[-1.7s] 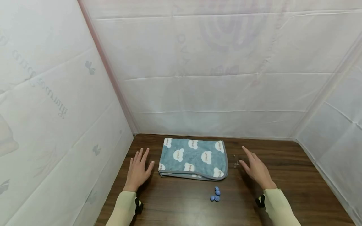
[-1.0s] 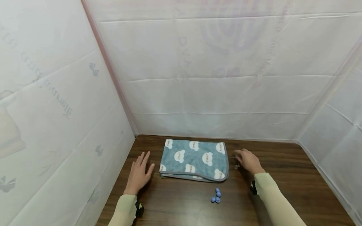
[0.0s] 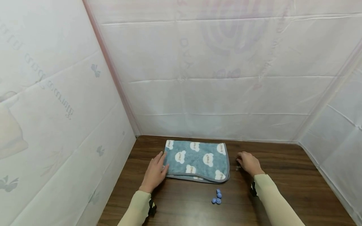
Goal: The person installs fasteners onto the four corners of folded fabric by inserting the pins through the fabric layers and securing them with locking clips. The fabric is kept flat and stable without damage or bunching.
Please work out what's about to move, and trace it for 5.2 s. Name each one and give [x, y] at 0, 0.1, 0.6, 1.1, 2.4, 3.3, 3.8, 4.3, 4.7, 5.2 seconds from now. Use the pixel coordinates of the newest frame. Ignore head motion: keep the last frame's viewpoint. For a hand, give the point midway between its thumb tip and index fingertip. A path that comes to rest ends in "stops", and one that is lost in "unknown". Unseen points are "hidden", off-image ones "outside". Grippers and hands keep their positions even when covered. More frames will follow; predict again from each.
left hand: [163, 159] [169, 159] [191, 164] [207, 171] [217, 179] [215, 177] [216, 178] [214, 172] [212, 168] [212, 167]
right hand: [234, 160] [235, 161] [241, 164] [242, 167] [246, 171] [246, 173] [246, 173] [242, 169] [238, 166] [237, 168]

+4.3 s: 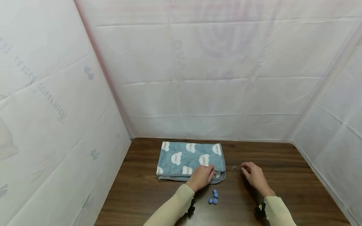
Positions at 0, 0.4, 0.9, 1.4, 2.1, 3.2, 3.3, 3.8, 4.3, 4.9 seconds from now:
small clear fastener pin: hidden [237, 166] [235, 166] [233, 166] [234, 165] [224, 160] [222, 160] [217, 162] stops
left hand: [210, 173] [208, 168] [208, 168] [208, 168] [208, 168] [205, 166] stops
right hand: [238, 169] [234, 166] [233, 168] [229, 166] [230, 167] [221, 159] [218, 159] [213, 161] [211, 162] [210, 163]

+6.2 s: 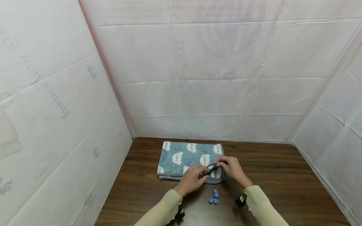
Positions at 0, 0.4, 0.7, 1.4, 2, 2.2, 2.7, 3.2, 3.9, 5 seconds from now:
round blue locking clip: [211, 201] [211, 201] [211, 201] [211, 200] [200, 169] [199, 165] [202, 160] stops
left hand: [205, 175] [210, 200] [211, 204] [209, 202] [200, 171] [198, 166] [199, 160] stops

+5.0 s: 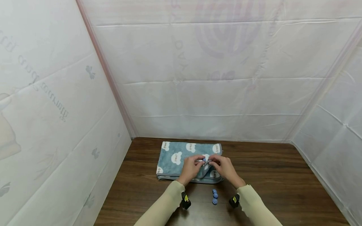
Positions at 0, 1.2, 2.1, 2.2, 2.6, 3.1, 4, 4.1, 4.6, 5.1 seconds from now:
left hand: [201, 160] [204, 168] [195, 159] [192, 157] [188, 155] [183, 156] [181, 160] [181, 160] [178, 162] [174, 167]
right hand: [204, 162] [206, 162] [216, 161] [217, 163] [220, 165] [223, 166] [221, 161] [222, 159] [220, 154] [219, 152]

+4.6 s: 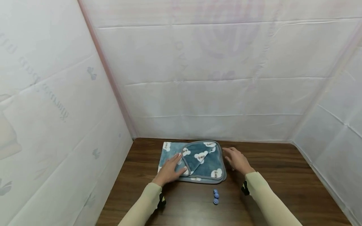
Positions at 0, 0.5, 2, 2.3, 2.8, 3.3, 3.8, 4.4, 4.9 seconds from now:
small clear fastener pin: hidden hidden [231, 156] [237, 157] [245, 158] [246, 160] [246, 162] [242, 160] [233, 157]
left hand: [179, 162] [175, 167] [203, 166] [211, 171] [214, 175] [213, 178] [212, 175] [210, 167] [209, 165]
right hand: [220, 154] [219, 152] [228, 156] [233, 156] [242, 159] [243, 161] [243, 163] [238, 160] [230, 158]

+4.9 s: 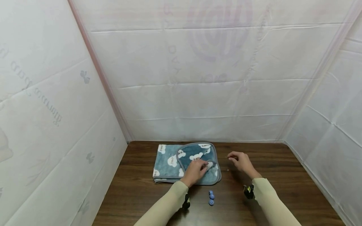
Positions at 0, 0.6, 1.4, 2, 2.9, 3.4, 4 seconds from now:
small clear fastener pin: [227, 158] [215, 159] [209, 160] [208, 161] hidden hidden hidden
left hand: [204, 166] [202, 164] [201, 164] [201, 164] [200, 166] [201, 167] [210, 190]
right hand: [224, 158] [211, 157] [205, 158] [203, 160] [203, 163] stops

